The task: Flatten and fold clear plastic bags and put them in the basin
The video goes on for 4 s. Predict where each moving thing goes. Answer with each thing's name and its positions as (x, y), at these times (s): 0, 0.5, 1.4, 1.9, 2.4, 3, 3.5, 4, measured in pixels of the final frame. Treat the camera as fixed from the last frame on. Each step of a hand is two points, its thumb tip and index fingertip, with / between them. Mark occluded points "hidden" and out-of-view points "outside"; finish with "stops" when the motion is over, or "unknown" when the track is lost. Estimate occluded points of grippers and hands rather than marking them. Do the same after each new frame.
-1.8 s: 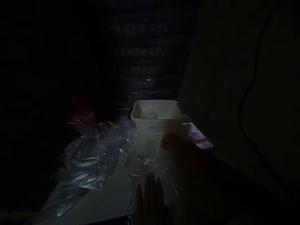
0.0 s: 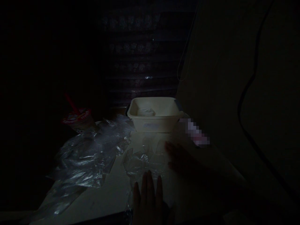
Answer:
left hand: (169, 204)/(160, 178) (150, 202)/(149, 178) (133, 154)/(134, 149) (132, 147)/(132, 142) unknown
right hand: (170, 165)/(163, 150) (165, 182)/(158, 161) (171, 183)/(163, 162) (171, 183)/(163, 161) (174, 182)/(164, 162) (169, 186)/(159, 167) (170, 187)/(159, 167) (156, 169)/(148, 152)

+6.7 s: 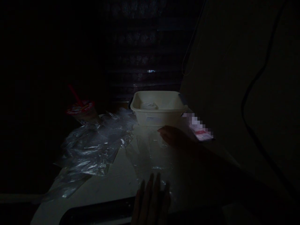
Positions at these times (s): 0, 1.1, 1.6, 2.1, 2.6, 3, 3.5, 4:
right hand: (161, 136)/(157, 133) (176, 146)/(174, 142) (163, 151)/(160, 148) (161, 148)/(158, 148) (174, 179)/(172, 151) (171, 177)/(168, 150) (169, 171)/(167, 147) (173, 182)/(169, 156)

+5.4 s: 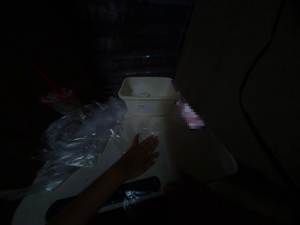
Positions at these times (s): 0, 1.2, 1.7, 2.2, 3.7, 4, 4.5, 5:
clear plastic bag: (146, 151) (141, 154) (142, 155) (142, 154) (141, 154) (142, 154) (144, 155) (146, 155)
left hand: (157, 159)/(161, 143) (134, 174)/(138, 161) (134, 173)/(135, 158) (132, 171)/(134, 159) (136, 166)/(134, 147) unknown
right hand: (177, 207)/(165, 197) (121, 142)/(121, 136) (123, 141)/(120, 139) (144, 146)/(144, 147) (142, 164)/(141, 143) (146, 161)/(145, 141) (165, 161)/(158, 142) (172, 183)/(163, 172)

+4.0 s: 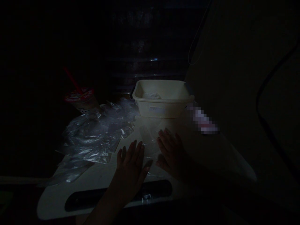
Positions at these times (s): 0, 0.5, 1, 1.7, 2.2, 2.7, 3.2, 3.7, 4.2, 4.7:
clear plastic bag: (153, 155) (156, 156) (156, 156) (158, 156) (159, 155) (160, 152) (157, 153) (156, 154) (159, 152) (155, 152)
right hand: (157, 163)/(156, 143) (176, 165)/(170, 144) (184, 188)/(173, 176) (182, 179)/(173, 177) (177, 156)/(174, 163) (175, 158)/(173, 151) (173, 160)/(171, 145) (175, 159)/(173, 144) (176, 157)/(174, 144) (176, 157)/(175, 142)

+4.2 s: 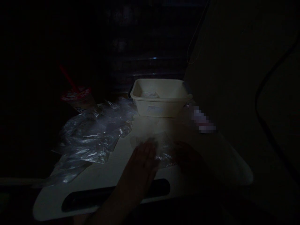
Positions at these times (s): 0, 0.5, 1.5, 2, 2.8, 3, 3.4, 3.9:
left hand: (152, 166)/(155, 149) (128, 161)/(132, 151) (133, 166)/(136, 161) (135, 167)/(138, 158) (134, 167)/(139, 157) (134, 166)/(136, 154) (135, 165)/(137, 157) (136, 166)/(138, 158)

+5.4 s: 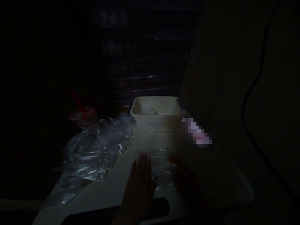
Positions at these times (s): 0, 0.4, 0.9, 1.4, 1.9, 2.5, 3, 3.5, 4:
clear plastic bag: (157, 167) (155, 164) (154, 166) (154, 166) (154, 166) (155, 166) (158, 166) (169, 164) (154, 163)
left hand: (155, 178)/(152, 159) (152, 180)/(155, 160) (158, 180)/(147, 159) (158, 180)/(145, 158) (159, 180)/(145, 157) (150, 174)/(146, 158) (156, 190)/(164, 179) (157, 173)/(162, 177) (140, 149)/(144, 153)
right hand: (177, 171)/(170, 160) (147, 180)/(145, 158) (161, 171)/(160, 154) (162, 171)/(162, 153) (162, 171)/(162, 153) (166, 164)/(163, 149) (182, 150)/(175, 141) (182, 143)/(172, 136) (169, 148)/(155, 152)

